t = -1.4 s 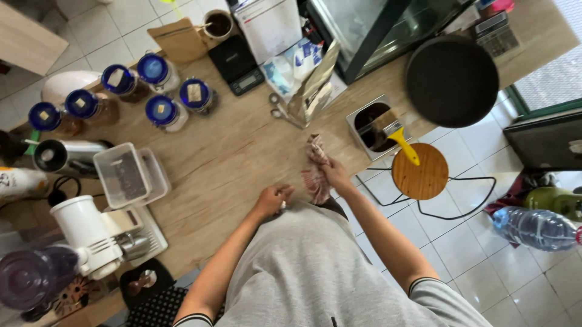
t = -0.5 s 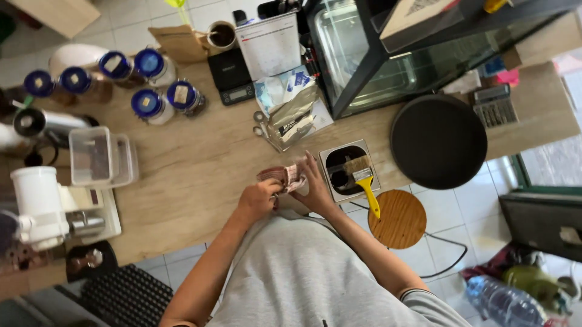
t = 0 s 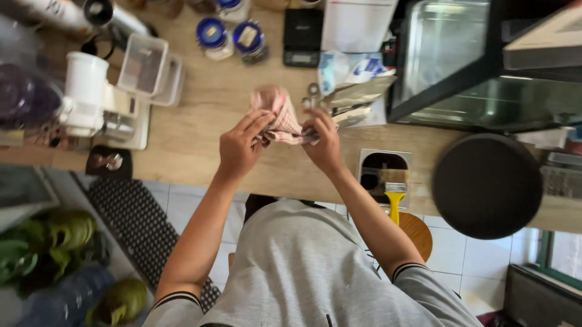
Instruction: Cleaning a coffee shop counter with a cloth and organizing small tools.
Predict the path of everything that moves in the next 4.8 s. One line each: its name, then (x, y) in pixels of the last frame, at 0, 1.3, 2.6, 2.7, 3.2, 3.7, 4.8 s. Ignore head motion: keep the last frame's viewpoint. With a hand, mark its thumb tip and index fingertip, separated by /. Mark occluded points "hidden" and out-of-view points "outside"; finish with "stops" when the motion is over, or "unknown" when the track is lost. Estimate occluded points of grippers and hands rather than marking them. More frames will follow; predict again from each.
red checkered cloth: (280, 116) (239, 149) (274, 155) (261, 167) (278, 134) (305, 95) (284, 80)
crumpled white tissue: hidden (193, 169) (205, 153) (203, 153) (200, 153) (207, 142) (196, 125)
left hand: (262, 139)/(276, 118) (199, 174)/(210, 162) (208, 157)/(208, 149) (212, 160)/(208, 149) (221, 173)/(206, 148) (225, 162)/(214, 141) (245, 132)/(245, 112)
right hand: (303, 139)/(304, 131) (245, 159)/(249, 137) (268, 176)/(285, 151) (259, 184)/(257, 165) (278, 142)/(278, 134) (308, 97)/(315, 87) (296, 93)/(295, 78)

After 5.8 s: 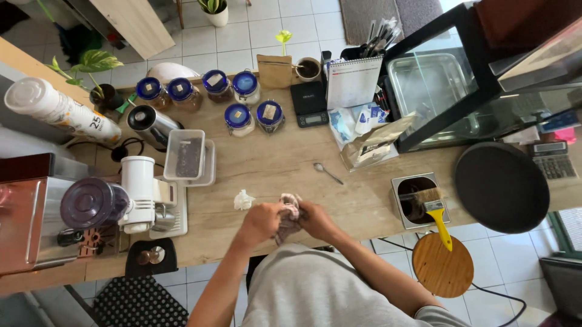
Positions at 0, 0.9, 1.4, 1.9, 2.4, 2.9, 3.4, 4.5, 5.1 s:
red checkered cloth: (289, 215) (294, 191) (290, 200) (320, 176) (277, 195) (282, 212) (297, 251) (328, 202) (361, 214)
left hand: (280, 216)/(283, 215) (287, 212)/(280, 210) (287, 221)/(287, 222) (271, 212)/(273, 210) (258, 214)/(263, 226) (262, 230)/(267, 239) (259, 243)/(267, 240) (318, 221)/(318, 217) (357, 221)/(356, 218)
right hand: (299, 222)/(294, 210) (307, 208)/(304, 202) (311, 204)/(307, 193) (344, 187)/(340, 173) (270, 217)/(274, 213) (269, 234)/(268, 228) (326, 230)/(314, 224) (334, 219)/(344, 205) (375, 218)/(372, 204)

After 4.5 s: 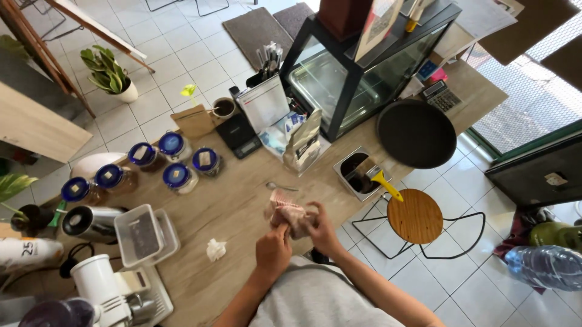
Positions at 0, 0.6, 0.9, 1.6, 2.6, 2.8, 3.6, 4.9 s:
red checkered cloth: (289, 213) (325, 211) (333, 216) (306, 219) (285, 226) (275, 205) (259, 232) (242, 239)
round metal measuring spoon: hidden hidden hidden hidden (235, 237) (223, 232) (197, 227) (200, 222)
metal teaspoon: (280, 187) (280, 187) (280, 187) (280, 187) (280, 187) (280, 187) (280, 187) (235, 232)
left hand: (287, 234)/(286, 231) (322, 219)/(320, 217) (331, 212)/(324, 216) (305, 219)/(296, 228) (236, 242)/(235, 248) (225, 242)/(231, 243) (197, 234)/(202, 239) (212, 227)/(220, 233)
right hand: (299, 227)/(302, 210) (336, 210)/(328, 199) (337, 207)/(333, 203) (309, 216)/(307, 212) (295, 224)/(288, 221) (281, 221)/(276, 216) (267, 210)/(267, 199) (246, 246)/(243, 227)

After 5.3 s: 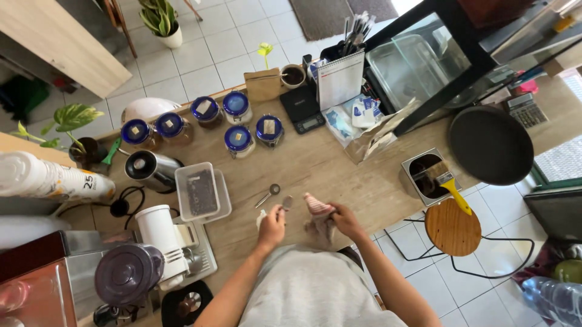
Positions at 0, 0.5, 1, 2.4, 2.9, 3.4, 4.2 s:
red checkered cloth: (319, 221) (301, 228) (318, 223) (324, 197) (299, 209) (306, 239) (331, 196)
metal teaspoon: (286, 205) (283, 209) (279, 213) (280, 221) hidden hidden (262, 194)
left hand: (283, 211)/(285, 210) (290, 232)/(287, 235) (275, 218)/(275, 226) (280, 227)/(279, 223) (300, 224)/(299, 226) (290, 233)/(292, 234) (266, 207)/(261, 198)
right hand: (332, 217)/(324, 207) (306, 229)/(305, 224) (314, 230)/(314, 214) (347, 194)/(345, 190) (310, 220)/(302, 209) (314, 229)/(311, 227) (374, 144)/(413, 131)

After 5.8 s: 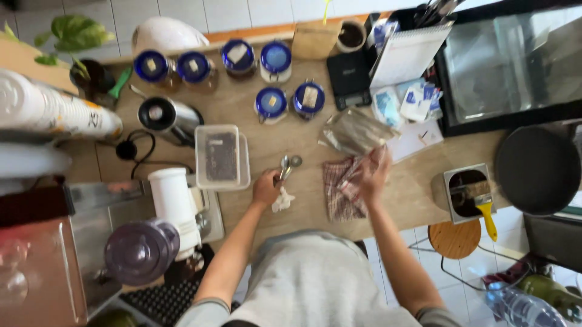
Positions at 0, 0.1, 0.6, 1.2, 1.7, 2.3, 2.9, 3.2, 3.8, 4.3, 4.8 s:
red checkered cloth: (347, 188) (345, 192) (318, 181) (358, 194) (353, 197) (339, 205) (326, 220) (369, 196) (347, 185) (373, 182) (350, 176)
crumpled white tissue: (283, 201) (283, 201) (283, 201) (283, 201) (283, 201) (279, 232) (276, 227) (281, 219) (289, 225) (277, 215) (276, 221)
left hand: (283, 182)/(280, 178) (283, 182)/(280, 178) (284, 185)/(280, 180) (291, 193)/(277, 179) (282, 209)/(280, 193) (291, 210)/(278, 192) (277, 212)/(278, 208) (279, 200)/(276, 207) (296, 208)/(291, 213) (285, 194)/(281, 212) (284, 202)/(281, 215)
right hand: (363, 158)/(385, 147) (337, 199)/(353, 181) (327, 194)/(321, 179) (354, 207)/(358, 191) (359, 207)/(363, 193) (340, 222)/(347, 194) (342, 230)/(339, 217) (377, 203)/(382, 190) (352, 205)/(354, 187) (377, 186)/(382, 177) (355, 190)/(353, 171)

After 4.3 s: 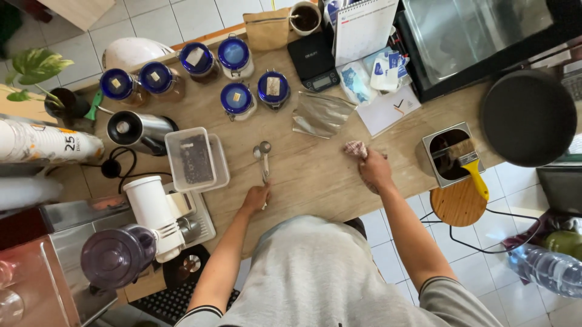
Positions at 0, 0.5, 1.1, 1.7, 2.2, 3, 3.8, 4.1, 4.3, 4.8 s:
red checkered cloth: (360, 158) (333, 158) (359, 168) (358, 171) (390, 156) (392, 136) (391, 158) (333, 185) (320, 196) (335, 174)
crumpled white tissue: (265, 205) (265, 212) (270, 217) (339, 200) (340, 198) (342, 196) (291, 194) (295, 205) (288, 206) (277, 207)
left hand: (270, 184)/(269, 202) (270, 191)/(270, 204) (273, 200)/(274, 197) (350, 197)/(339, 196) (378, 180)/(374, 184) (343, 194)/(337, 190) (294, 189)/(292, 189) (303, 200)/(301, 198) (298, 200)/(295, 201) (284, 202)/(284, 203)
right hand: (361, 161)/(365, 151) (335, 168)/(330, 150) (346, 187)/(352, 164) (365, 166)/(363, 167) (397, 162)/(397, 156) (402, 158)/(390, 143) (387, 176)/(381, 160) (330, 209)/(334, 199) (321, 217)/(320, 199) (330, 184)/(330, 176)

